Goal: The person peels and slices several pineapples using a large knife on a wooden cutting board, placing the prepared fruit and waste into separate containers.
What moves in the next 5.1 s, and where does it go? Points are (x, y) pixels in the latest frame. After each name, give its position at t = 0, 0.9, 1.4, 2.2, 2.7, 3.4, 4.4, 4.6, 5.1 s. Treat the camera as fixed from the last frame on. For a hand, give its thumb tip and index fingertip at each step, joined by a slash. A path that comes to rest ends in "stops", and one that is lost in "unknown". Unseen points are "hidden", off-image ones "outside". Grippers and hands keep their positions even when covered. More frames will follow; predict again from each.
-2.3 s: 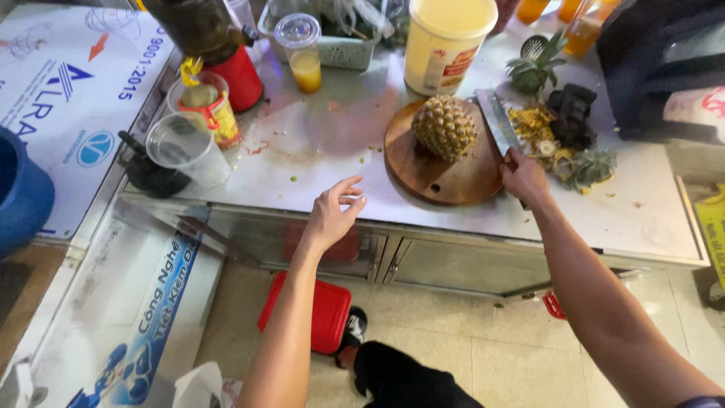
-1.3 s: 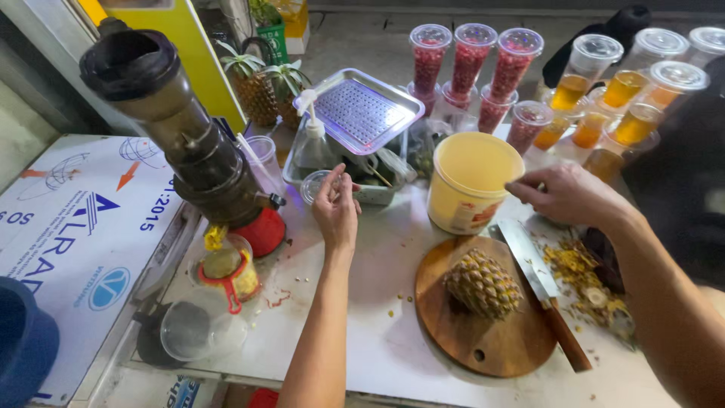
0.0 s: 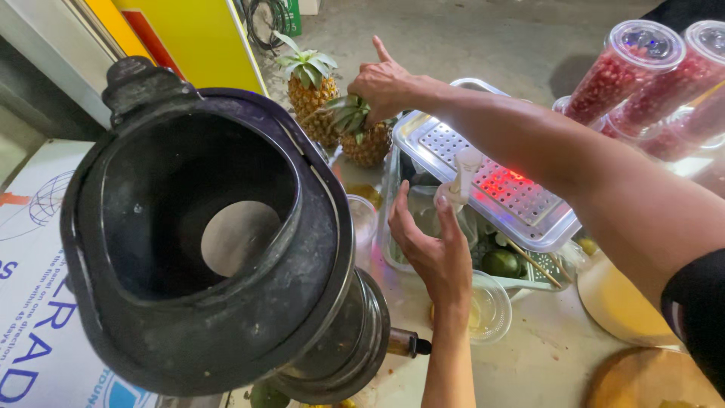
small brownish pineapple without crown: outside outside outside (531, 347) (537, 373) stops
round yellow pineapple: (366, 141) (696, 259) outside outside outside outside outside outside outside
left hand: (441, 198)/(406, 184) (692, 337)/(619, 251) outside outside/(529, 400) outside outside outside outside outside
right hand: (369, 122)/(360, 103) outside outside (517, 394)/(564, 337) outside outside outside outside outside

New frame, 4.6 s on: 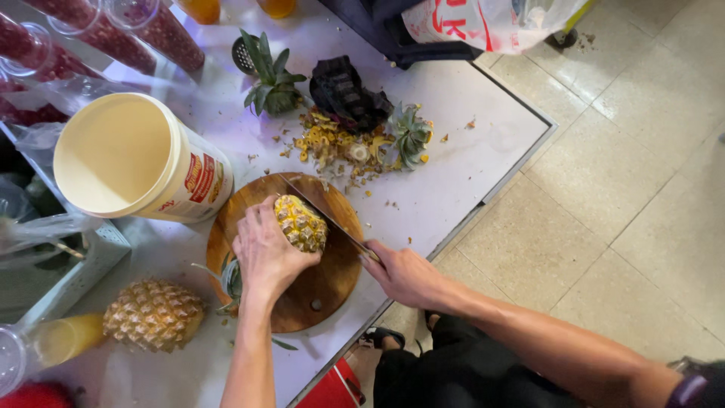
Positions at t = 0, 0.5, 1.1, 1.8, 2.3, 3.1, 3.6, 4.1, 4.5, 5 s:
large knife with wooden handle: (343, 232) (343, 240) (317, 216) (359, 191) (343, 208) (331, 215) (345, 220) (328, 184) (304, 212) (319, 235)
round yellow pineapple: (290, 229) (290, 227) (289, 227) (301, 243) (308, 235) (297, 228) (297, 226) (258, 292) (212, 398) outside
leafy green pineapple crown: hidden hidden hidden (275, 191) (330, 186) (327, 195) (331, 189) (326, 143) (303, 151) (303, 151)
left hand: (318, 255)/(270, 194) (313, 249)/(266, 193) (314, 256)/(266, 197) (274, 289)/(315, 246) (331, 269)/(277, 197) (305, 250)/(273, 209) (320, 250)/(278, 199) (296, 293)/(222, 272) (214, 365)/(178, 387) (137, 399)/(118, 407)
right hand: (361, 253)/(361, 240) (381, 284)/(375, 258) (352, 257)/(353, 236) (380, 224)/(382, 216) (387, 244)/(376, 228) (368, 253)/(366, 239) (380, 260)/(377, 244) (354, 230)/(355, 209) (344, 243)/(328, 218) (148, 392)/(126, 375)

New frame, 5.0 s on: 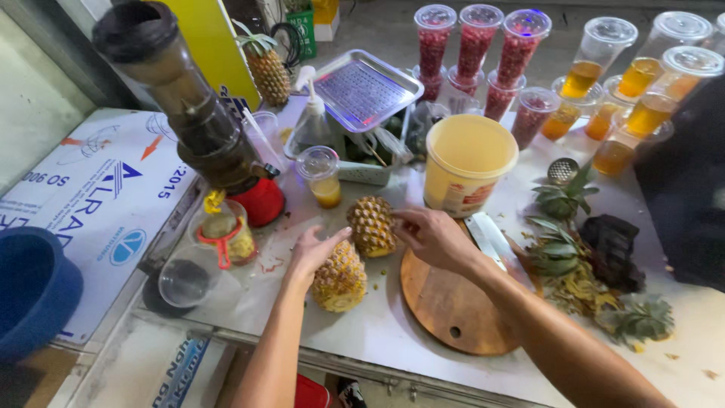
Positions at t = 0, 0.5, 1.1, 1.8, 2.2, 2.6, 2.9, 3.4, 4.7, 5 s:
large knife with wooden handle: (501, 255) (501, 255) (501, 255) (501, 255) (501, 255) (501, 255) (501, 255) (519, 271) (552, 267) (544, 266)
long pineapple: (268, 75) (268, 75) (276, 84) (268, 71) (327, 112) (412, 172) (471, 263) (473, 252) (478, 245) (481, 246)
leafy green pineapple crown: hidden hidden hidden hidden hidden (434, 118) (483, 206) (467, 204) (528, 242) (534, 261)
left hand: (349, 232)/(320, 227) (317, 156)/(298, 152) (322, 157)/(295, 143) (311, 147)/(282, 143) (317, 163)/(284, 162) (431, 215)/(358, 152) (484, 246)/(482, 234) (475, 223)/(479, 226) (482, 272)/(499, 212) (491, 281)/(505, 221)
right hand: (397, 231)/(393, 213) (259, 69)/(269, 61) (254, 73)/(272, 35) (238, 41)/(267, 16) unknown

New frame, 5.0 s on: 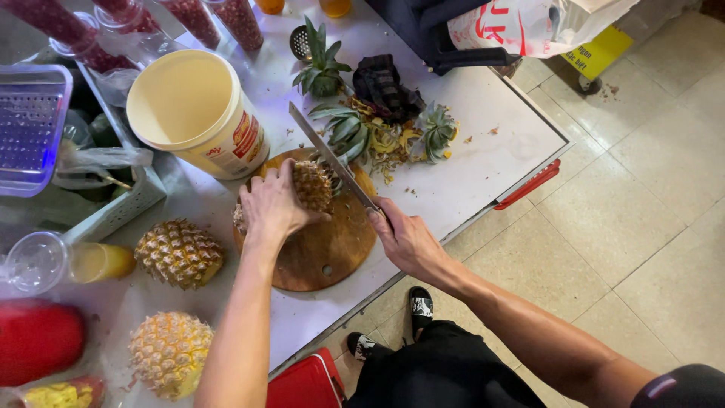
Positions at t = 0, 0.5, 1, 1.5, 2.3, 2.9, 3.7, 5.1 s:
large knife with wooden handle: (343, 172) (335, 180) (353, 199) (347, 205) (381, 171) (346, 182) (332, 192) (328, 188)
long pineapple: (289, 196) (290, 193) (286, 192) (289, 195) (272, 206) (270, 211) (289, 193) (285, 196)
leafy green pineapple crown: (346, 130) (346, 130) (346, 130) (346, 130) (338, 104) (332, 89) stops
leafy green pineapple crown: (334, 173) (334, 164) (333, 163) (332, 172) (345, 116) (351, 109) stops
left hand: (319, 220)/(285, 160) (322, 213)/(283, 160) (322, 214)/(286, 159) (320, 217)/(285, 162) (285, 232)/(253, 185) (305, 215)/(241, 174) (323, 219)/(279, 160) (313, 221)/(282, 160)
right hand: (373, 216)/(371, 201) (366, 222)/(367, 214) (378, 232)/(379, 231) (364, 226)/(368, 228) (400, 190)/(405, 201) (374, 213)/(373, 202) (364, 235)/(363, 210) (352, 223)/(355, 206)

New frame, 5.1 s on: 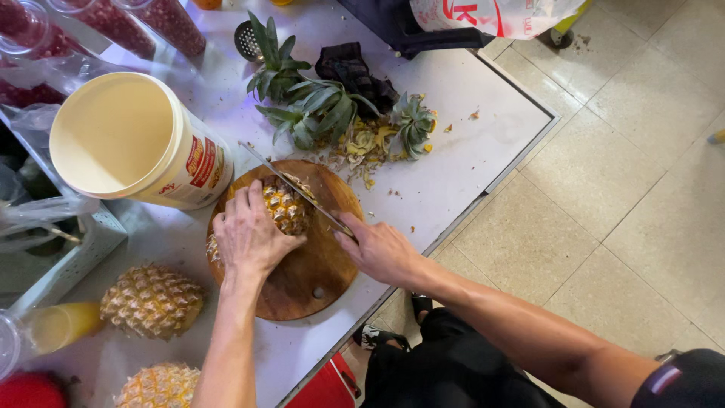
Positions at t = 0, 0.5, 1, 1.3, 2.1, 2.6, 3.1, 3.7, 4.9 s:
large knife with wooden handle: (312, 201) (317, 202) (330, 199) (352, 188) (364, 208) (363, 217) (327, 207) (324, 209) (316, 208)
long pineapple: (266, 218) (271, 221) (278, 223) (282, 227) (307, 215) (300, 223) (281, 231) (282, 233) (266, 235)
round pineapple end slice: (297, 185) (304, 171) (343, 157) stops
left hand: (302, 239)/(256, 180) (300, 249)/(252, 190) (302, 257)/(266, 191) (316, 273)/(301, 220) (314, 226)/(274, 178) (324, 225)/(266, 180) (297, 231)/(252, 186) (307, 234)/(241, 195) (283, 237)/(245, 197)
right hand: (344, 238)/(344, 217) (343, 228)/(346, 221) (363, 236)/(362, 221) (380, 225)/(378, 209) (405, 243)/(395, 220) (392, 248)/(385, 229) (357, 239)/(360, 241) (361, 250)/(358, 225) (348, 248)/(349, 242)

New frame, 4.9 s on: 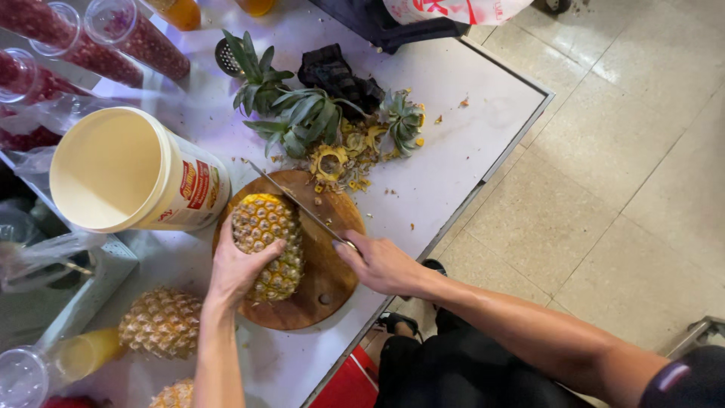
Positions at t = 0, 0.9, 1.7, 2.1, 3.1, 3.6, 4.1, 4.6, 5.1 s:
large knife with wooden handle: (312, 214) (324, 216) (302, 208) (306, 215) (318, 222) (303, 213) (326, 232) (316, 233) (301, 216)
long pineapple: (266, 245) (285, 238) (272, 246) (265, 247) (274, 237) (274, 241) (268, 242) (251, 254) (274, 236)
left hand: (282, 245)/(243, 209) (308, 233)/(243, 209) (285, 238)/(242, 211) (263, 241)/(240, 217) (294, 233)/(232, 216) (289, 234)/(237, 216) (275, 238)/(238, 218) (230, 249)/(219, 228) (291, 222)/(232, 206)
right hand: (346, 251)/(348, 244) (360, 256)/(358, 231) (336, 243)/(337, 232) (333, 251)/(341, 255) (353, 259)/(353, 234) (342, 252)/(341, 229) (356, 268)/(352, 244) (341, 255)/(344, 243) (341, 256)/(339, 225)

